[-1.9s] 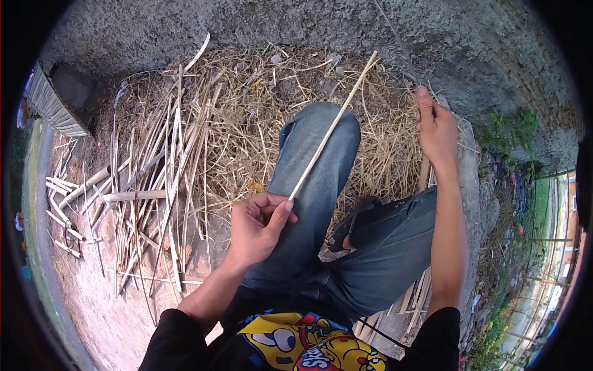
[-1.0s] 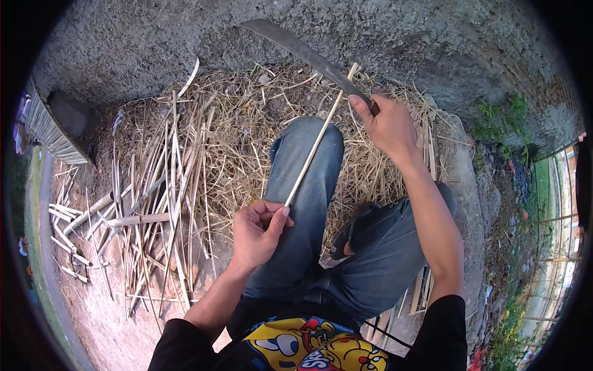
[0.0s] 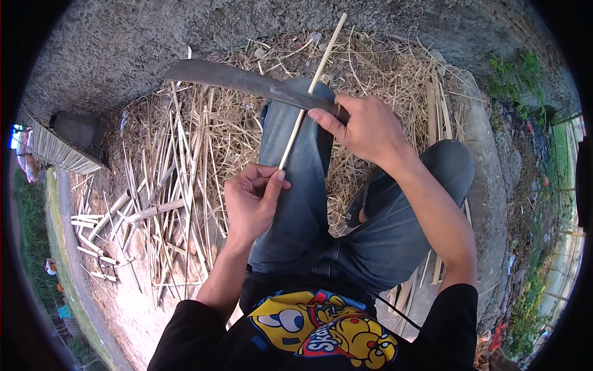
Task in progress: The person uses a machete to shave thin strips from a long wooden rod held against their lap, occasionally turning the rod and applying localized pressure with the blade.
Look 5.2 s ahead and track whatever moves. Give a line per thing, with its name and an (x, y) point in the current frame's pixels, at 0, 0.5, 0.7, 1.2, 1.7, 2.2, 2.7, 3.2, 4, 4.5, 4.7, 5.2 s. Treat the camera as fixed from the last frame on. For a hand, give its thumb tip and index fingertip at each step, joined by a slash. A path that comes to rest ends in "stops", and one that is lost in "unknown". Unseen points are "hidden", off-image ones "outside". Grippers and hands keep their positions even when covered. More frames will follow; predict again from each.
machete with curved wooden handle: (278, 91) (281, 95) (281, 94) (339, 36) (311, 56) (371, 15) (279, 137) (281, 133) (284, 135) (286, 105) (387, 10) (277, 140)
long thin bamboo rod: (310, 92) (315, 97) (316, 97) (320, 101) (319, 105) (320, 107) (324, 103) (319, 103) (320, 100) (317, 100) (324, 104) (320, 101)
left hand: (281, 170)/(278, 170) (284, 176)/(284, 177) (283, 177)/(283, 178) (284, 181)/(283, 182) (286, 185)/(286, 184) (285, 185)/(283, 187) (286, 182)/(284, 184) (284, 185)/(282, 186) (289, 180)/(287, 181) (286, 183)/(285, 182) (290, 184)/(289, 184) (285, 179)/(283, 183)
right hand: (311, 114)/(347, 117) (318, 125)/(350, 123) (324, 118)/(357, 105) (357, 66)/(376, 89) (341, 91)/(372, 102) (387, 38)/(407, 66) (317, 157)/(351, 145) (313, 149)/(348, 132) (318, 153)/(356, 137) (322, 126)/(360, 118) (400, 35)/(420, 61) (313, 159)/(350, 150)

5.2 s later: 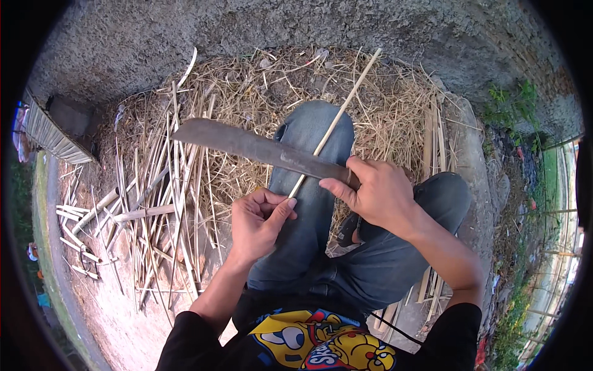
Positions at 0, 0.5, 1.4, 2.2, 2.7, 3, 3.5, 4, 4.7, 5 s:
machete with curved wooden handle: (287, 159) (305, 117) (380, 41) (318, 86) (388, 55) (322, 98) (350, 66) (334, 89) (305, 125) (317, 111)
long thin bamboo rod: (334, 123) (327, 128) (323, 130) (319, 132) (323, 127) (321, 127) (314, 132) (309, 135) (299, 147) (302, 144)
left hand: (292, 199)/(288, 202) (285, 203)/(282, 209) (283, 209)/(277, 214) (278, 215)/(273, 219) (274, 204)/(276, 207) (277, 204)/(279, 206) (270, 217)/(267, 220) (265, 213)/(264, 220) (258, 229)/(254, 235) (261, 225)/(256, 232)
right hand: (324, 183)/(357, 176) (341, 152)/(369, 149) (396, 72)/(406, 101) (351, 114)/(379, 117) (401, 79)/(400, 101) (356, 124)/(374, 122) (379, 99)/(391, 115) (363, 111)/(383, 112) (334, 150)/(358, 137) (345, 141)/(364, 131)

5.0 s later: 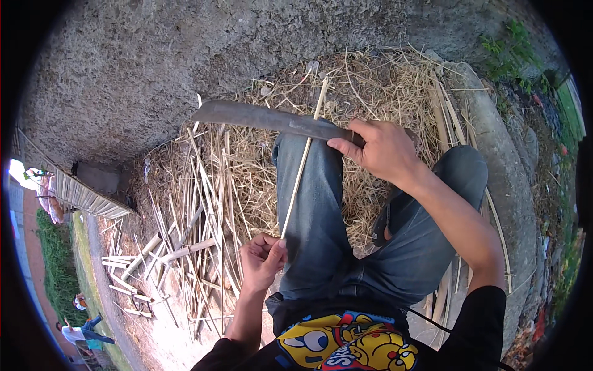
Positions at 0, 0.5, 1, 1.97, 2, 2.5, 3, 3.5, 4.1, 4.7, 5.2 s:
machete with curved wooden handle: (301, 125) (311, 87) (306, 112) (313, 83) (316, 86) (366, 83) (424, 82) (458, 77) (441, 68) (294, 214) (288, 145)
long thin bamboo rod: (304, 158) (301, 161) (301, 162) (305, 166) (305, 164) (115, 175) (299, 154) (327, 129) (365, 130) (308, 127) (308, 128)
left hand: (282, 239)/(280, 246) (276, 243)/(278, 248) (277, 242)/(280, 246) (278, 241)/(282, 245) (278, 239)/(282, 244) (86, 196)/(93, 182) (290, 152)/(301, 140) (175, 187)/(183, 180) (268, 211)/(269, 220) (295, 221)/(306, 235) (303, 226)/(317, 238)
right hand: (332, 145)/(354, 130) (349, 116)/(371, 126) (333, 140)/(359, 128) (361, 107)/(376, 129) (360, 109)/(374, 132) (357, 134)/(371, 134) (389, 102)/(399, 102) (422, 91)/(434, 90) (415, 86)/(420, 91) (319, 224)/(346, 188) (323, 174)/(355, 163)

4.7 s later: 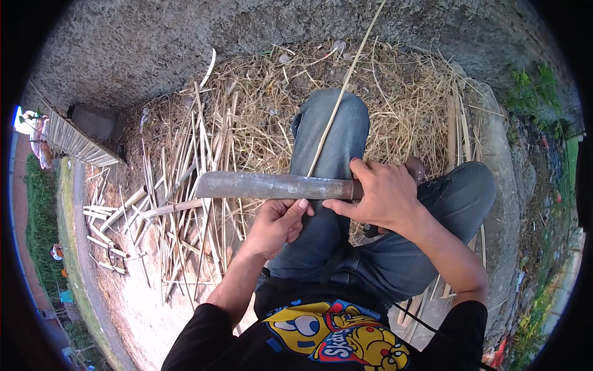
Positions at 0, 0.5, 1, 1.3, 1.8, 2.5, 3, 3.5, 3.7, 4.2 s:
machete with curved wooden handle: (304, 187) (313, 115) (305, 146) (304, 152) (326, 79) (312, 152) (331, 84) (300, 180) (308, 150) (318, 123)
left hand: (303, 196)/(311, 212) (311, 202)/(322, 217) (310, 196)/(323, 211) (311, 197)/(324, 211) (295, 218)/(307, 231) (298, 219)/(308, 227) (297, 224)/(308, 231) (303, 219)/(313, 229) (306, 207)/(317, 217) (310, 214)/(321, 224)
right hand: (330, 203)/(361, 171) (345, 153)/(376, 150) (335, 161)/(372, 150) (335, 161)/(373, 149) (359, 103)/(390, 110) (343, 168)/(374, 155) (368, 116)/(397, 123) (335, 190)/(368, 174) (339, 173)/(372, 158) (352, 154)/(383, 149)

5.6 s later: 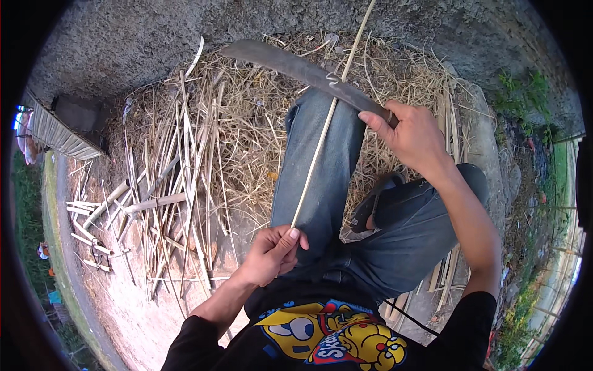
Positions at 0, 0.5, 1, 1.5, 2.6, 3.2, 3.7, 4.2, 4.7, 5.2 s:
machete with curved wooden handle: (326, 83) (338, 65) (298, 150) (324, 107) (327, 74) (352, 41) (346, 70) (383, 88) (352, 86) (282, 175)
long thin bamboo rod: (331, 111) (335, 108) (330, 108) (331, 111) (325, 133) (315, 132) (340, 125) (359, 138) (341, 132) (327, 138)
left hand: (294, 226)/(305, 245) (290, 233)/(300, 250) (286, 228)/(301, 251) (288, 232)/(301, 256) (283, 233)/(281, 256) (271, 235)/(280, 260) (296, 216)/(303, 233) (291, 226)/(294, 239) (290, 205)/(294, 222) (303, 182)/(313, 199)
right hand: (357, 124)/(387, 125) (370, 98)/(398, 109) (337, 174)/(371, 163) (358, 142)/(385, 143) (356, 117)/(384, 129) (376, 74)/(395, 94) (367, 121)/(376, 141) (352, 123)/(369, 129) (333, 128)/(351, 130) (318, 198)/(350, 181)

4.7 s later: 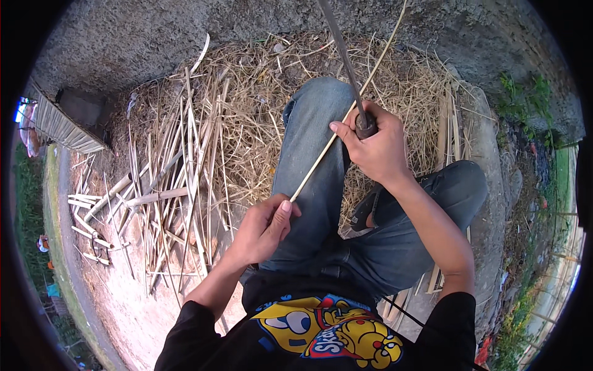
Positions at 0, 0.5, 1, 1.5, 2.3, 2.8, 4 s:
machete with curved wooden handle: (352, 82) (283, 168) (296, 139) (289, 169) (322, 103) (294, 155) (332, 80)
long thin bamboo rod: (341, 126) (327, 133) (327, 134) (324, 137) (333, 132) (333, 119) (346, 96)
left hand: (289, 197)/(294, 214) (303, 175)/(313, 192) (311, 175)/(322, 187) (306, 180)/(322, 184) (306, 191)/(320, 182) (286, 199)/(295, 189) (281, 203)/(289, 191)
right hand: (334, 122)/(351, 125) (318, 190)/(350, 176) (329, 171)/(362, 159) (328, 185)/(360, 172) (350, 148)/(379, 144) (333, 166)/(362, 152) (364, 114)/(387, 115)

